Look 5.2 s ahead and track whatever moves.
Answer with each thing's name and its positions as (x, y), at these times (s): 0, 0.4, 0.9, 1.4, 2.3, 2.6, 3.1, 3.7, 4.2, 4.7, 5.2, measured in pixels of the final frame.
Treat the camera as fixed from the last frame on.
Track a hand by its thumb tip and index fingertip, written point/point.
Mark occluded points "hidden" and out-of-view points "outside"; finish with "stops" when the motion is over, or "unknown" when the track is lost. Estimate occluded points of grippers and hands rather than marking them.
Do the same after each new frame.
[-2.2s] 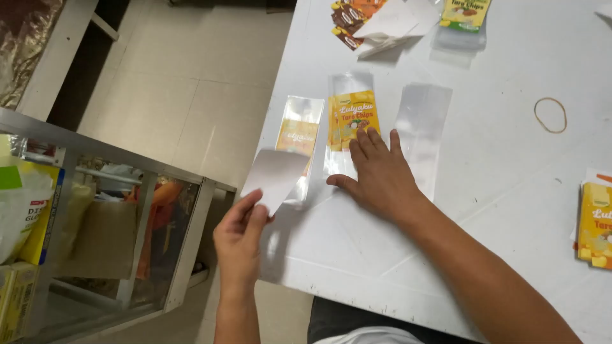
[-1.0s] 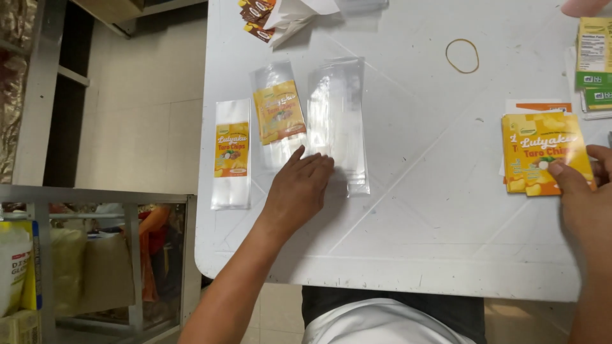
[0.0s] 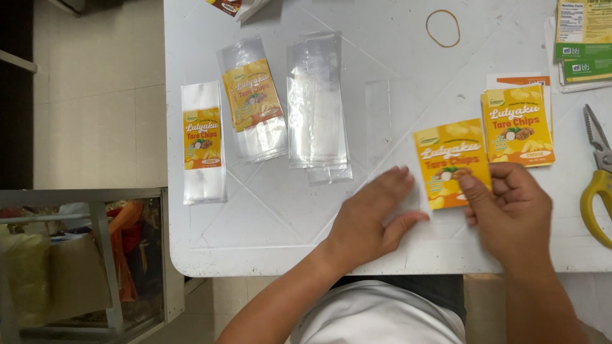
yellow taro chips label: (452, 162) (411, 189) (396, 191) (398, 184) (399, 180) (400, 178) (415, 153) (421, 150) (430, 152) (407, 156) (408, 153)
left hand: (422, 220)/(411, 180) (384, 187)/(399, 184) (421, 190)/(396, 201) (425, 190)/(404, 199) (422, 185)/(402, 195) (424, 186)/(405, 194) (436, 187)/(435, 177) (433, 182)/(435, 183) (426, 185)/(429, 185) (427, 186)/(432, 185) (428, 187)/(424, 192)
right hand: (465, 177)/(480, 176) (439, 188)/(450, 167) (435, 196)/(453, 185) (437, 197)/(461, 191) (434, 192)/(459, 189) (438, 191)/(465, 188) (459, 178)/(496, 172) (449, 182)/(475, 186) (447, 184)/(465, 197) (445, 180)/(467, 190) (444, 182)/(460, 196)

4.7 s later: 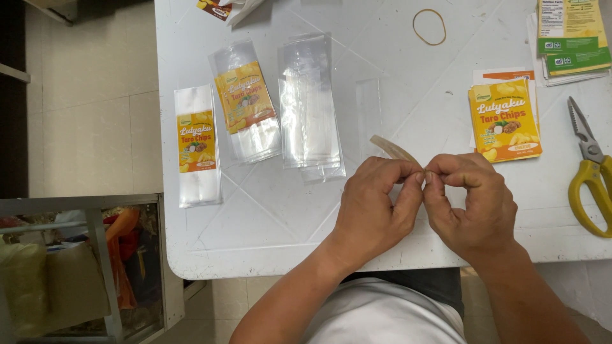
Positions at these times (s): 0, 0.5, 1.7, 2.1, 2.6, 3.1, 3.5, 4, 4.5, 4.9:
yellow taro chips label: (396, 152) (397, 149) (393, 151) (407, 187) (406, 187) (388, 143) (386, 135) stops
left hand: (415, 180)/(420, 180) (416, 181)/(413, 187) (408, 181)/(409, 188) (393, 190)/(395, 195) (396, 170)/(361, 129) (373, 143)/(361, 91) (367, 135)/(373, 139) (385, 157)/(368, 144) stops
right hand: (434, 175)/(454, 183) (432, 176)/(447, 189) (428, 180)/(446, 193) (437, 169)/(436, 158) (410, 190)/(401, 185) (400, 150)/(410, 153) (404, 147)/(414, 148) stops

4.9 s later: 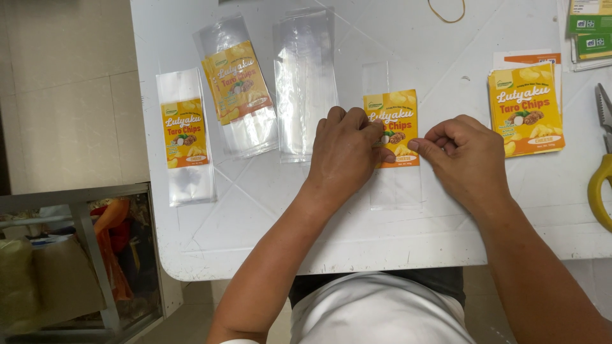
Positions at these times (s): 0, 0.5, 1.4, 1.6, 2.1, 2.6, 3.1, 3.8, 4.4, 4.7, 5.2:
yellow taro chips label: (392, 129) (392, 129) (393, 129) (393, 129) (393, 129) (393, 130) (394, 130) (400, 106) (386, 126) (384, 141) (406, 195)
clear plastic bag: (391, 138) (391, 138) (391, 138) (391, 138) (391, 138) (391, 138) (391, 138) (391, 138) (389, 144) (383, 153) (406, 201)
white backing paper: hidden hidden hidden hidden hidden hidden hidden (397, 126) (340, 297) (292, 333) outside
left hand: (392, 151)/(374, 137) (392, 151)/(373, 139) (393, 150)/(376, 134) (393, 151)/(376, 135) (392, 149)/(375, 139) (388, 152)/(382, 133) (389, 153)/(381, 130) (397, 119)/(353, 71) (321, 265)/(300, 242) (298, 264)/(294, 259) (284, 272)/(290, 263)
right hand: (411, 141)/(427, 145) (411, 141)/(426, 145) (411, 141)/(426, 145) (411, 142)/(426, 146) (413, 136)/(427, 139) (400, 107)/(434, 90) (405, 98)/(434, 87) (416, 101)/(405, 98) (367, 159)/(393, 117) (363, 208)/(376, 153) (439, 245)/(430, 212)

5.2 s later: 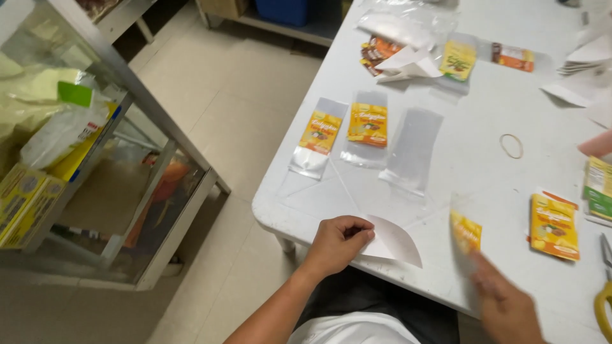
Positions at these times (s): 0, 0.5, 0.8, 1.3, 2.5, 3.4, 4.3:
yellow taro chips label: (466, 232) (372, 107) (372, 102) (373, 121) stops
clear plastic bag: (466, 234) (371, 112) (371, 112) (371, 125) stops
white backing paper: (392, 242) (307, 218) (300, 186) (423, 23) (493, 51) stops
yellow taro chips label: (555, 226) (555, 226) (555, 226) (555, 226) (558, 229) (477, 220) (484, 217)
clear plastic bag: (413, 150) (413, 150) (413, 150) (413, 150) (457, 183) (482, 186) (482, 186)
left hand: (371, 233)/(374, 232) (292, 231)/(293, 222) (276, 207)/(277, 195) (410, 38)/(397, 30) (460, 220)/(475, 215) (490, 211)/(487, 211) (510, 216)/(488, 215)
right hand: (478, 282)/(476, 256) (412, 124)/(415, 98) (393, 139)/(376, 110) (422, 195)/(433, 173) (571, 237)/(582, 250) (486, 232)/(493, 226) (507, 232)/(526, 226)

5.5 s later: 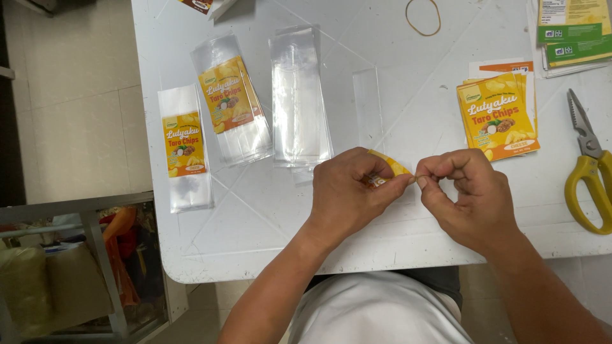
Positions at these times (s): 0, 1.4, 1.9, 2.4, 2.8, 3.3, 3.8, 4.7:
yellow taro chips label: (387, 170) (425, 131) (422, 134) (405, 180) (406, 181) (397, 153) (387, 133) (384, 132)
left hand: (407, 176)/(388, 184) (411, 177)/(421, 174) (411, 178)/(413, 180) (398, 175)/(399, 180) (403, 166)/(402, 153) (398, 155)/(368, 99) (372, 134)/(360, 104) (381, 154)/(375, 135)
right hand: (423, 181)/(440, 173) (436, 176)/(447, 183) (433, 176)/(449, 187) (443, 159)/(434, 153) (409, 185)/(403, 166) (420, 141)/(417, 146) (401, 134)/(416, 129) (400, 136)/(412, 139)

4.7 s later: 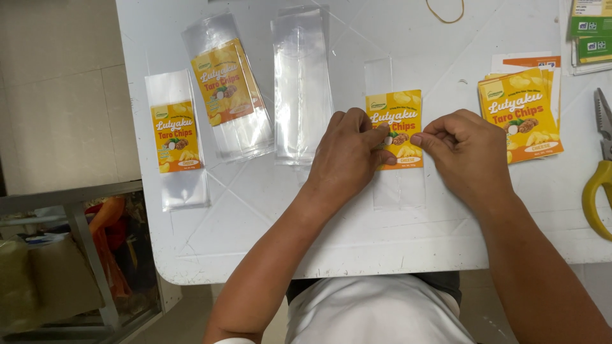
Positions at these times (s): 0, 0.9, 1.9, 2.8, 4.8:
yellow taro chips label: (395, 130) (395, 130) (395, 131) (397, 135) (394, 172)
clear plastic bag: (394, 136) (394, 136) (394, 136) (394, 136) (406, 201)
left hand: (392, 154)/(385, 133) (391, 154)/(385, 134) (391, 153)/(385, 134) (368, 140)/(379, 115) outside
right hand: (413, 135)/(426, 139) (413, 136)/(427, 138) (412, 127)/(424, 125) (411, 106)/(404, 101) (425, 274)/(410, 229)

